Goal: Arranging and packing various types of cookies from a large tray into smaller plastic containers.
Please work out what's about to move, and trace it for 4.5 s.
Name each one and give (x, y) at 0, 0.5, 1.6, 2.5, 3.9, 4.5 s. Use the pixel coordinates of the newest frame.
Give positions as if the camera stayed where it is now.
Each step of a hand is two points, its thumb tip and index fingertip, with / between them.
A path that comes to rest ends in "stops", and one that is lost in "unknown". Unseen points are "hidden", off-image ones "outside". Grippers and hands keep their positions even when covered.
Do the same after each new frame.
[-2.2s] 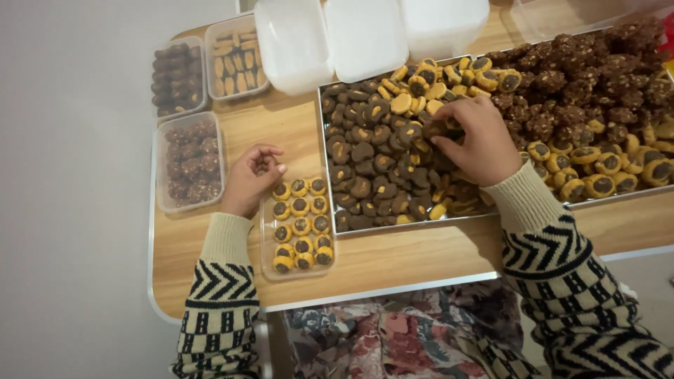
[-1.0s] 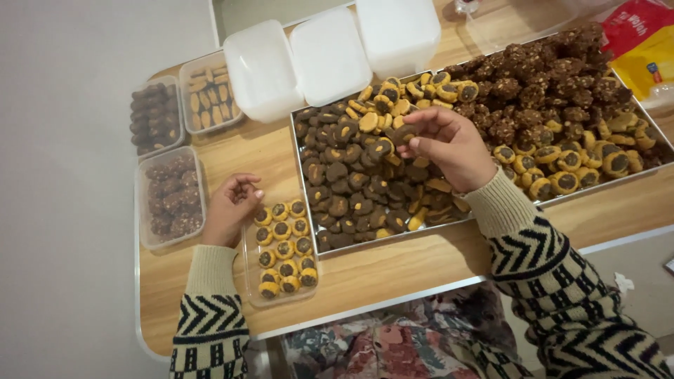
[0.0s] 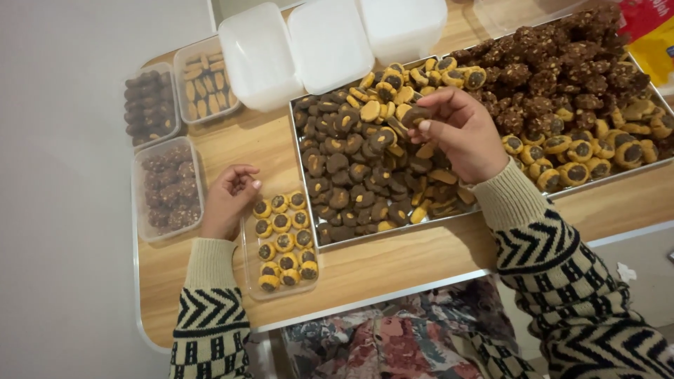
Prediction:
dark chocolate cookie: (416, 116) (418, 121) (415, 122) (409, 128) (411, 131) (409, 134)
right hand: (420, 124)/(420, 101) (422, 122)/(424, 106) (417, 122)/(420, 99) (413, 131)/(410, 111) (410, 138)/(410, 114) (413, 130)/(410, 116)

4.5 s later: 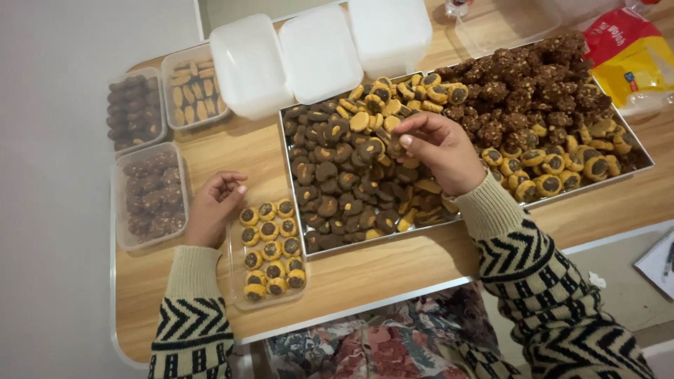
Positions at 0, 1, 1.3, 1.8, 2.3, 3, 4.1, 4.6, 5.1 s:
right hand: (401, 139)/(398, 126) (395, 146)/(392, 130) (393, 147)/(390, 131) (391, 149)/(389, 135) (392, 152)/(388, 135) (391, 156)/(390, 132) (393, 147)/(394, 131) (379, 164)/(365, 146) (374, 177)/(365, 156)

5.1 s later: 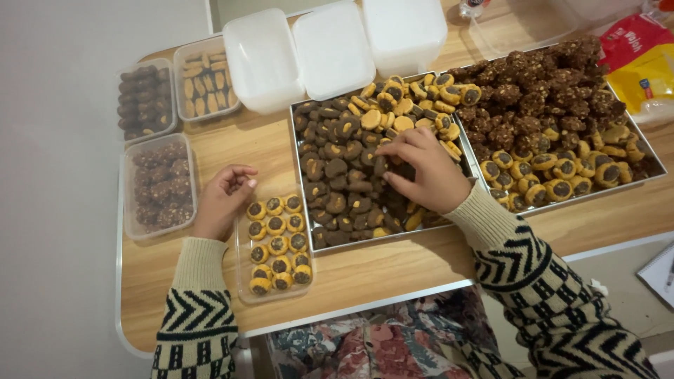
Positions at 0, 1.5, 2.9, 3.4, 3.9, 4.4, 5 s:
yellow cookie with chocolate center: (471, 95) (471, 95) (471, 98) (469, 97) (466, 100) (473, 99) (426, 125)
right hand: (386, 176)/(377, 154) (435, 138)/(428, 122) (476, 113)/(472, 85) (466, 114)/(469, 91) (459, 115)/(467, 96) (469, 112)/(475, 93) (430, 124)/(429, 111)

